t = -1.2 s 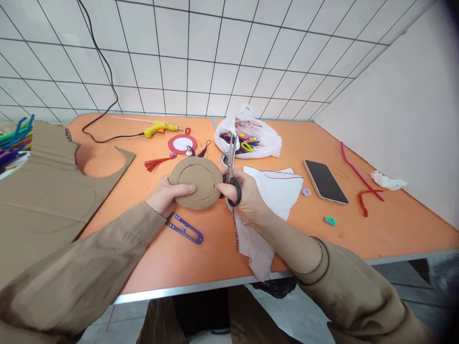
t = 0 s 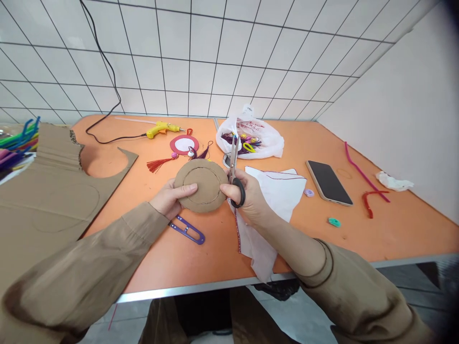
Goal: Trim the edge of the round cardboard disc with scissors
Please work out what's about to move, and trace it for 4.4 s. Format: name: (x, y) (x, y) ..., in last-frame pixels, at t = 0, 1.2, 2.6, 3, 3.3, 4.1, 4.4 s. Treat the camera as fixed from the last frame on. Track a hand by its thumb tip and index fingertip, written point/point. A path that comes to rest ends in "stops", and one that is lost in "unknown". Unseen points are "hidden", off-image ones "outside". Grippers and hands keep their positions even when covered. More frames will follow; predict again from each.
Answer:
round cardboard disc: (201, 185) (201, 186) (203, 190) (196, 189) (203, 199) (202, 189) (191, 173)
right hand: (216, 186)/(221, 181) (217, 186)/(222, 181) (222, 178)/(226, 174) (219, 184)/(222, 169) (216, 187)/(220, 183) (218, 180)/(222, 179) (227, 171)/(228, 171)

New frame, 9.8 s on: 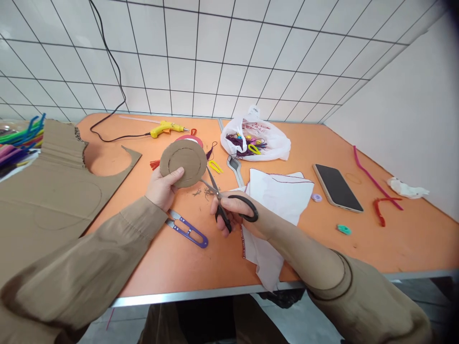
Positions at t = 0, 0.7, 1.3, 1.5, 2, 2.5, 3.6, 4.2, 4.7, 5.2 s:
round cardboard disc: (183, 163) (184, 166) (185, 166) (185, 165) (185, 166) (172, 160) (185, 168) stops
left hand: (187, 167)/(181, 152) (189, 170)/(183, 152) (189, 171)/(185, 155) (189, 171)/(187, 157) (190, 172)/(186, 159) (178, 163)/(173, 154) (189, 172)/(185, 162) stops
right hand: (212, 201)/(214, 212) (217, 194)/(217, 207) (215, 196)/(217, 209) (216, 193)/(216, 208) (211, 199)/(219, 213) (217, 201)/(212, 215) (215, 195)/(215, 209) (214, 195)/(217, 210) (213, 192)/(220, 210) (218, 193)/(219, 209)

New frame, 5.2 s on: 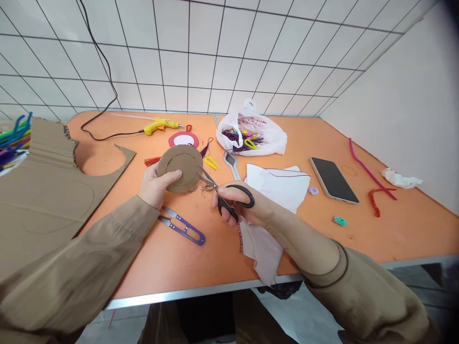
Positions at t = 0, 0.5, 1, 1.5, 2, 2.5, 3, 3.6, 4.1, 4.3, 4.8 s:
round cardboard disc: (180, 168) (179, 167) (180, 167) (182, 166) (183, 169) (182, 168) (176, 164) (191, 180) (200, 169) (188, 160) (174, 154)
black-handled scissors: (219, 191) (219, 189) (218, 190) (220, 189) (219, 191) (218, 190) (214, 189) (229, 173) (231, 170) (235, 170) (223, 181)
left hand: (184, 170)/(182, 160) (183, 170)/(181, 159) (184, 169)/(181, 160) (187, 171)/(185, 160) (187, 173)/(186, 161) (185, 171)/(183, 160) (177, 163)/(173, 152) (190, 175)/(193, 164) (199, 175)/(206, 176) (190, 167)/(192, 163) (177, 159)/(174, 154)
right hand: (212, 189)/(215, 205) (210, 187)/(213, 204) (208, 191)/(212, 206) (211, 187)/(215, 205) (207, 192)/(217, 208) (208, 190)/(217, 207) (209, 191)/(211, 203) (214, 184)/(214, 181) (213, 180)/(218, 177) (222, 171)/(221, 179) (225, 184)/(203, 190)

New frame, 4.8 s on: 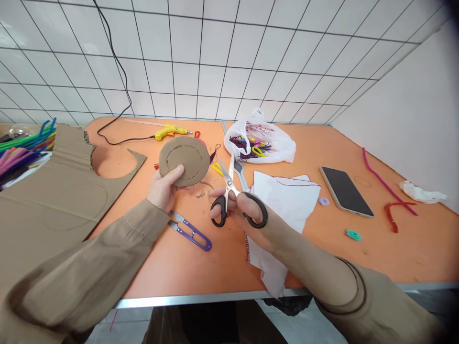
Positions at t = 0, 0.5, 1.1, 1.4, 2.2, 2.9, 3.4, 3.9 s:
black-handled scissors: (232, 189) (223, 207) (223, 202) (223, 201) (219, 203) (220, 203) (224, 201) (224, 201)
left hand: (187, 166)/(184, 160) (188, 166)/(185, 162) (192, 168)/(188, 164) (194, 170)/(189, 165) (191, 170)/(189, 166) (193, 171)/(190, 168) (182, 163)/(179, 158) (190, 169)/(188, 166)
right hand: (235, 192)/(212, 197) (222, 201)/(213, 221) (223, 196)/(216, 218) (227, 194)/(215, 215) (215, 201)/(210, 217) (211, 201)/(216, 218) (227, 198)/(214, 219) (223, 194)/(215, 216)

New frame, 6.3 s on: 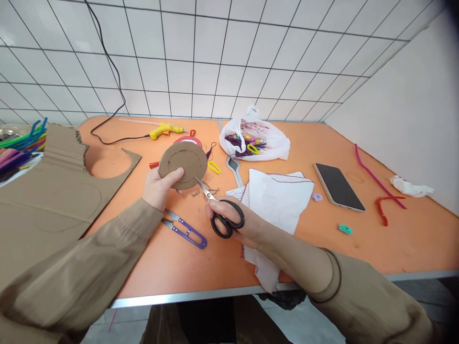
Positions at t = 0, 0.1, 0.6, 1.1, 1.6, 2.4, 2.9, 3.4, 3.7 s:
round cardboard disc: (183, 164) (183, 165) (181, 164) (168, 155) (176, 162) (181, 165) stops
left hand: (185, 169)/(184, 166) (185, 168)/(185, 165) (181, 165)/(179, 161) (168, 158)/(164, 153) (176, 164)/(175, 157) (182, 168)/(180, 159) (184, 170)/(182, 161) (184, 170)/(184, 164) (183, 171)/(183, 166)
right hand: (206, 199)/(211, 217) (205, 200)/(211, 217) (212, 206)/(211, 219) (215, 208)/(216, 218) (216, 206)/(210, 211) (219, 195)/(211, 216) (218, 187)/(211, 211) (217, 186)/(213, 212) (212, 193)/(215, 216)

